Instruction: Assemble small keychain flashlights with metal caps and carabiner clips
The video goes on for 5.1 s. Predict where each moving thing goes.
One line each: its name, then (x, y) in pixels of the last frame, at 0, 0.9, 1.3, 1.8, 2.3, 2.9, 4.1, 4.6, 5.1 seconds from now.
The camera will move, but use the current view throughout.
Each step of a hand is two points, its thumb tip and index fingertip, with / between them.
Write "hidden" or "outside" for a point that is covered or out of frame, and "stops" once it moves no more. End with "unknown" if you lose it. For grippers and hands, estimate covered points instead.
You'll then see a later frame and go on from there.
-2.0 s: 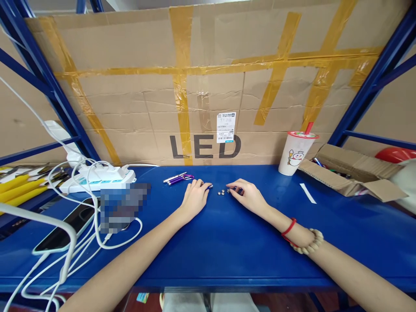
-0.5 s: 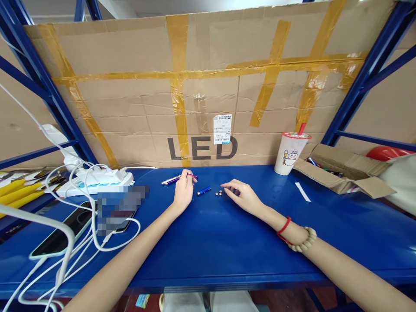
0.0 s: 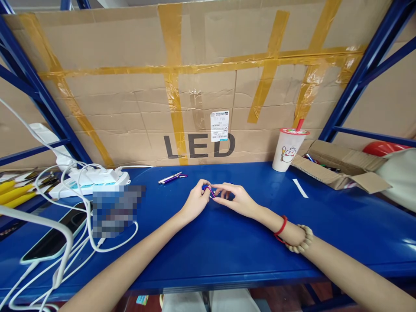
left hand: (211, 187)/(211, 188) (216, 187)/(213, 191) (213, 187)/(210, 199) (217, 190)/(215, 201) (216, 190)/(216, 196) (216, 192)/(213, 186) (214, 190)/(215, 197) (214, 189)/(215, 196) (222, 197)/(224, 198)
right hand: (215, 199)/(209, 187) (220, 186)/(213, 186) (216, 197)/(213, 195) (217, 200)/(221, 204) (218, 195)/(223, 203) (220, 193)/(220, 196) (218, 198)/(220, 202) (219, 195)/(218, 200) (224, 185)/(218, 183)

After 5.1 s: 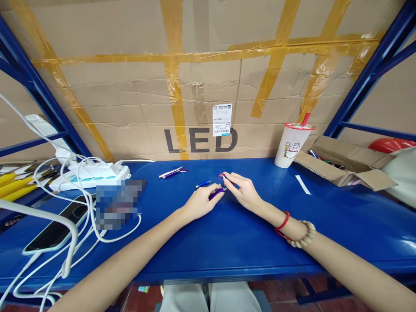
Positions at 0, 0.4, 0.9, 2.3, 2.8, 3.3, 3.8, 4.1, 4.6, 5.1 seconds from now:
purple keychain flashlight: (216, 192) (206, 182) (212, 188) (209, 189) (205, 188) (205, 188) (205, 188) hidden hidden hidden
purple keychain flashlight: (172, 174) (172, 174) (172, 174) (172, 174) (172, 174) (181, 177) (209, 180) (213, 187) (215, 192) (213, 188)
left hand: (223, 192)/(225, 193) (211, 180)/(212, 179) (218, 188)/(218, 186) (213, 189)/(215, 188) (198, 177)/(198, 175) (183, 175)/(178, 174) (208, 178)/(210, 181) (215, 185)/(219, 187) (214, 189)/(215, 190) (213, 181)/(211, 192)
right hand: (226, 180)/(219, 178) (230, 177)/(228, 174) (223, 180)/(218, 181) (225, 185)/(221, 186) (227, 187)/(221, 185) (227, 184)/(221, 183) (219, 189)/(214, 175) (219, 191)/(212, 187) (218, 198)/(216, 200) (218, 190)/(216, 196)

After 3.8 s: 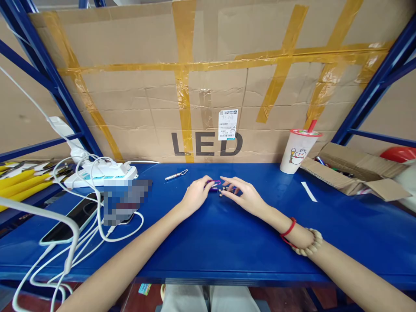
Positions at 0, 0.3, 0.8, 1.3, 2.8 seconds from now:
purple keychain flashlight: (214, 183) (219, 189) (220, 194) (218, 190) (219, 188)
left hand: (213, 181)/(214, 184) (219, 187)/(224, 190) (219, 192)/(219, 193) (218, 184)/(216, 195) (222, 188)/(224, 187)
right hand: (224, 192)/(219, 178) (223, 194)/(217, 190) (222, 201)/(221, 203) (223, 193)/(220, 199) (230, 185)/(224, 186)

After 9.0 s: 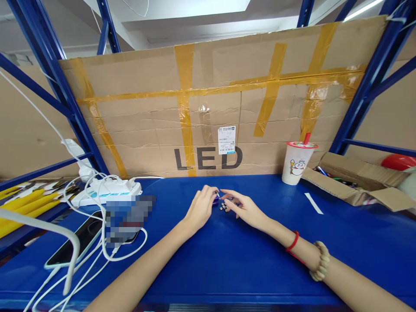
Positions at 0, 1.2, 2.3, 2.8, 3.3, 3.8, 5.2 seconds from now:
silver keychain flashlight: (215, 194) (221, 203) (222, 200) (221, 203) (220, 206) (219, 202) (215, 208)
silver cap with clip: hidden hidden (224, 193) (234, 189) hidden hidden hidden
left hand: (214, 194)/(219, 193) (220, 200)/(221, 204) (227, 204)/(227, 204) (227, 204)/(227, 201) (226, 206)/(226, 206) (223, 202)/(226, 202) (221, 212)/(219, 207)
right hand: (224, 201)/(219, 193) (225, 209)/(222, 209) (228, 197)/(222, 197) (234, 191)/(232, 193) (227, 196)/(224, 198) (225, 198)/(223, 198) (226, 216)/(227, 217)

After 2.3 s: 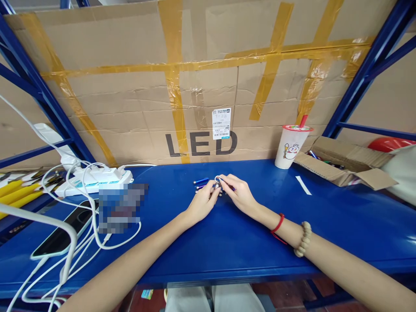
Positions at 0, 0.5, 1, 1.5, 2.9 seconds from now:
silver keychain flashlight: (215, 185) (214, 188) (214, 191) (212, 187) (209, 193)
silver cap with clip: (218, 179) (227, 174) hidden hidden hidden
left hand: (220, 188)/(221, 189) (220, 189)/(220, 186) (220, 191)/(220, 191) (217, 187)/(219, 187) (214, 197)/(213, 192)
right hand: (222, 182)/(216, 182) (228, 176)/(226, 178) (221, 181)/(218, 183) (219, 183)/(216, 183) (219, 201)/(220, 201)

